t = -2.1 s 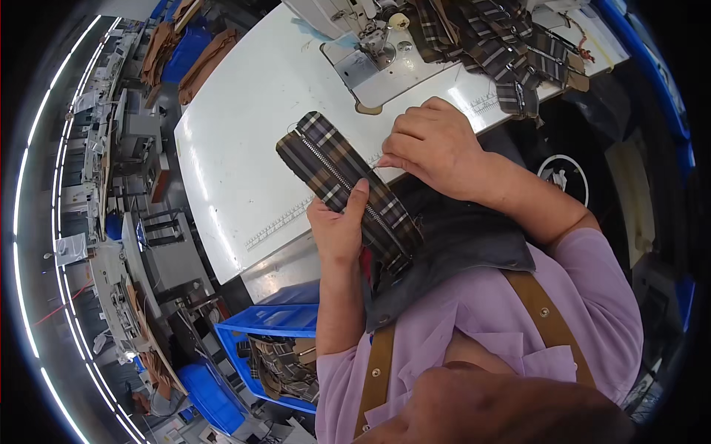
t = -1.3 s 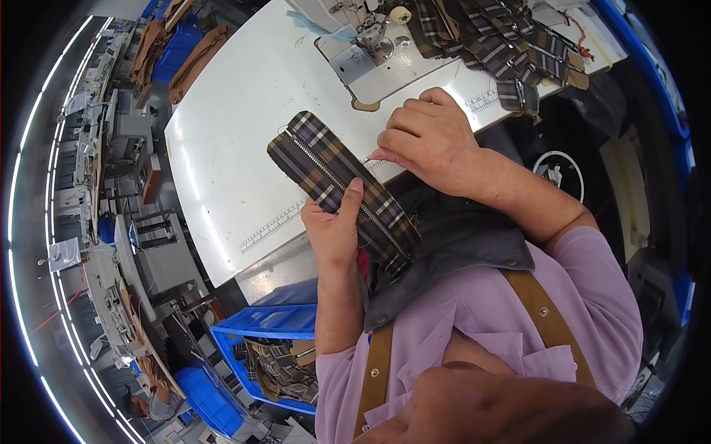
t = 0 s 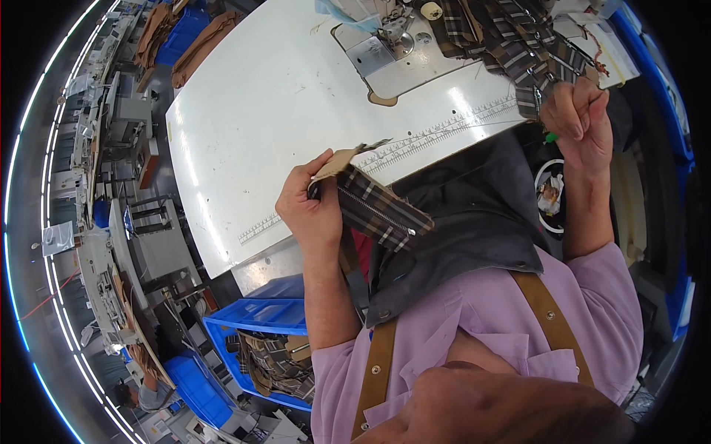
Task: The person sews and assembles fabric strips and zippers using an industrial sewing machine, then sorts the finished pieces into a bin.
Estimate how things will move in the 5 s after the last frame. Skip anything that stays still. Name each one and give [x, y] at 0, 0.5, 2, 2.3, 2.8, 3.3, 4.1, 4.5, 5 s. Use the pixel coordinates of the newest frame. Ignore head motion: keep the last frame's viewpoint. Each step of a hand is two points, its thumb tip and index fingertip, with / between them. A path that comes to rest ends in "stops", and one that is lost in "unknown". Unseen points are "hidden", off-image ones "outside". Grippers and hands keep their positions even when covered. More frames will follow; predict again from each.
plaid fabric strip with zipper: [358, 194] [397, 169] [387, 174] [392, 174] [398, 168] [367, 157] [282, 133] [307, 138] [234, 185]
green-handled seam ripper: [551, 138] hidden hidden hidden hidden [543, 157] hidden hidden hidden
left hand: [323, 170]/[322, 157] [379, 183]/[370, 182] [392, 179]/[386, 178] [395, 176]/[379, 192] [392, 175]/[386, 176] [377, 165]/[368, 166] [261, 162]/[258, 143] [279, 178]/[298, 144] [243, 184]/[239, 209]
right hand: [608, 91]/[589, 126] [609, 132]/[600, 159] [403, 172]/[396, 164] [403, 175]/[399, 167] [413, 156]/[412, 146] [597, 103]/[580, 107] [622, 144]/[625, 143] [617, 141]/[620, 140] [626, 140]/[628, 139]

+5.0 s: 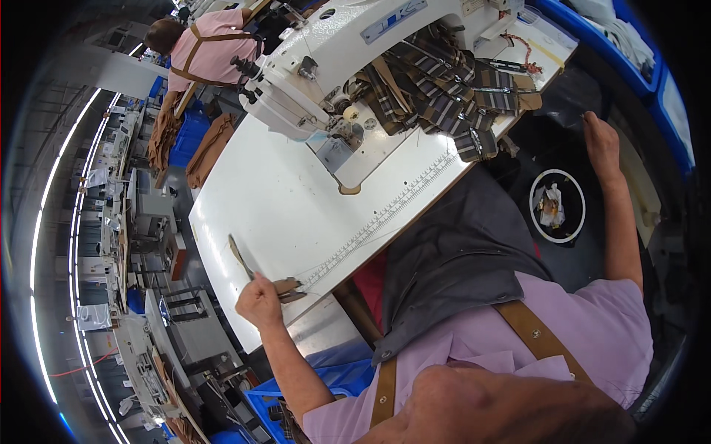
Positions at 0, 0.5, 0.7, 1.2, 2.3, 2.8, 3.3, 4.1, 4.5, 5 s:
plaid fabric strip with zipper: [256, 275] [255, 263] [279, 244] [283, 237] [283, 231] [287, 237] [318, 245] [390, 216] [390, 208] [388, 203]
green-handled seam ripper: hidden hidden hidden hidden [625, 183] [625, 146] [602, 108] [535, 36] stops
left hand: [262, 274]/[262, 293] [247, 275]/[249, 271] [280, 269]/[278, 263] [281, 260]/[275, 254] [284, 253]/[277, 250] [294, 252]/[281, 238] [323, 243]/[302, 219] [378, 193]/[355, 166] [384, 186]/[352, 151] unknown
right hand: [589, 122]/[590, 119] [600, 147]/[601, 143] [600, 155]/[602, 153] [582, 175]/[586, 174] [595, 175]/[601, 162] [588, 148]/[599, 145] [523, 38]/[522, 34] [387, 177]/[371, 162] [378, 165]/[366, 151] [376, 162]/[364, 147]

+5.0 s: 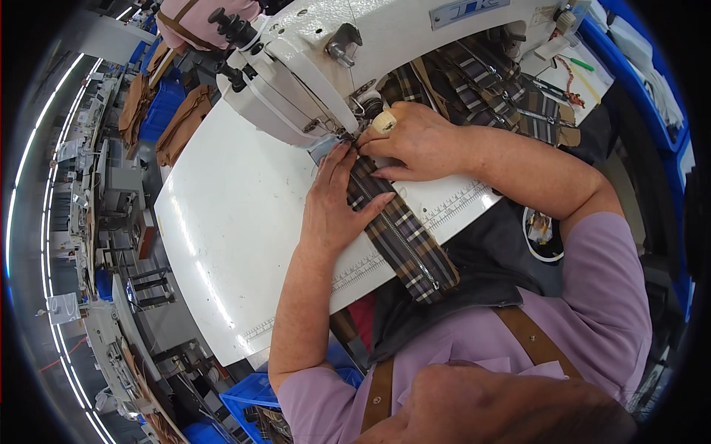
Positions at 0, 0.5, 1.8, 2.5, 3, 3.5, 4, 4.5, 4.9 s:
plaid fabric strip with zipper: [397, 225] [393, 223] [374, 206] [340, 153] [307, 135] [289, 132] [281, 213] [219, 286] [240, 307]
right hand: [387, 174]/[374, 154] [387, 176]/[376, 154] [388, 176]/[374, 152] [389, 172]/[374, 150] [386, 169]/[374, 149] [383, 168]/[373, 148] [378, 164]/[369, 148] [384, 159]/[373, 146] [383, 157]/[371, 146]

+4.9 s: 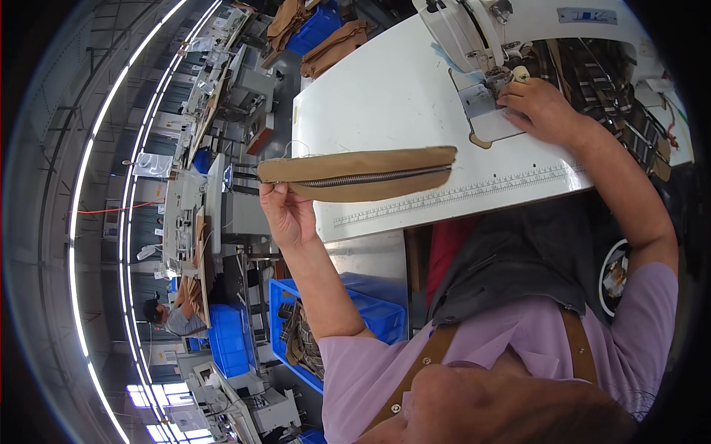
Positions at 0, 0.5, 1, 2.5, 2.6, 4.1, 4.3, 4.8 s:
plaid fabric strip with zipper: [358, 175] [353, 173] [425, 214] [509, 174] [510, 174] [477, 98] [471, 87] [456, 77]
left hand: [281, 187]/[271, 166] [280, 182]/[261, 159] [422, 147]/[425, 117] [496, 124]/[490, 104] [496, 123]/[490, 103] [501, 138]/[492, 104] [500, 133]/[491, 103] [497, 122]/[485, 94]
right hand: [514, 117]/[507, 104] [514, 117]/[508, 104] [508, 118]/[502, 106] [515, 132]/[509, 110] [515, 131]/[509, 110] [515, 130]/[507, 107] [515, 131]/[507, 107] [511, 127]/[508, 113]

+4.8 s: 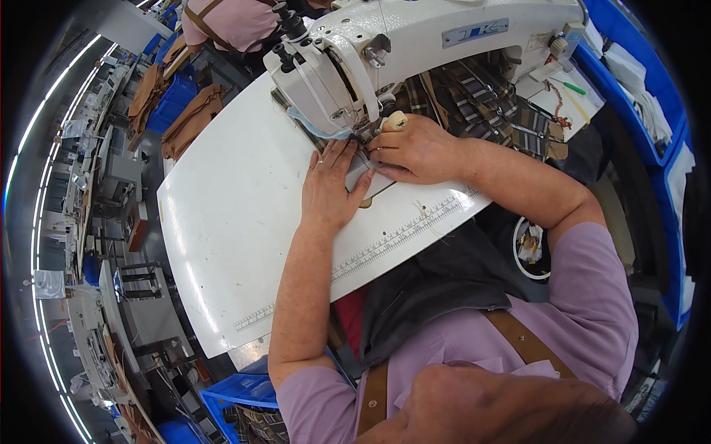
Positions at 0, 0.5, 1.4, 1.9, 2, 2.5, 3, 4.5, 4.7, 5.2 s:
plaid fabric strip with zipper: [318, 135] [297, 143] [223, 279] [205, 279] [207, 261] [235, 268] hidden hidden hidden hidden
blue plastic bin of plaid pieces: hidden hidden hidden hidden hidden [558, 421] [558, 421] [517, 423] [518, 420] [502, 423]
left hand: [370, 171]/[351, 144] [364, 178]/[343, 151] [219, 318]/[212, 310] [209, 322]/[195, 311] [232, 312]/[230, 293] [299, 302]/[295, 272] outside/[508, 427] unknown
right hand: [387, 173]/[380, 159] [399, 177]/[405, 167] [411, 229]/[400, 217] [410, 230]/[401, 214] [407, 248]/[398, 215] [392, 265]/[381, 208] [397, 261]/[401, 223] [507, 371]/[517, 366] [511, 370]/[519, 366] [515, 366]/[517, 363]

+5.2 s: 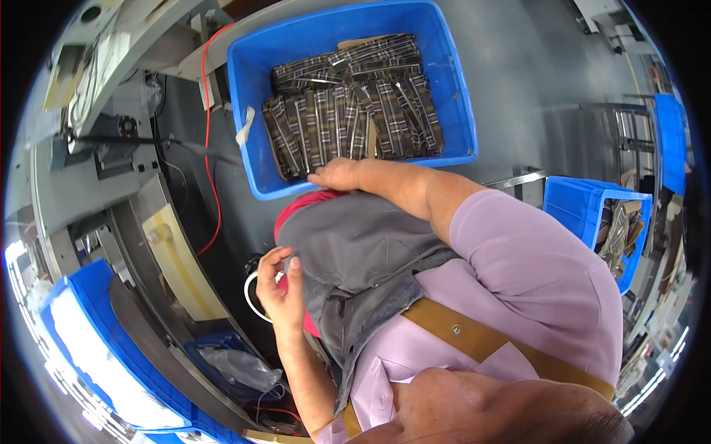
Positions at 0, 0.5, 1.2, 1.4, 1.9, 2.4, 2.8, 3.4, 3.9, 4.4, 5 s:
blue plastic bin of plaid pieces: [351, 102] [345, 97] [333, 107] stops
left hand: [297, 262]/[288, 252] [315, 216]/[306, 204] [305, 220]/[303, 208] [307, 221]/[304, 208] [307, 223]/[305, 211] [303, 223]/[301, 211] [301, 231]/[298, 216] stops
right hand: [323, 185]/[318, 182] [331, 191]/[325, 183] [377, 63]/[365, 49] [382, 76]/[371, 59] [365, 73]/[343, 70] [378, 81]/[363, 75] [386, 94]/[370, 79] [383, 94]/[368, 78] [390, 86]/[383, 85] [390, 73]/[382, 65] [381, 72]/[379, 67]

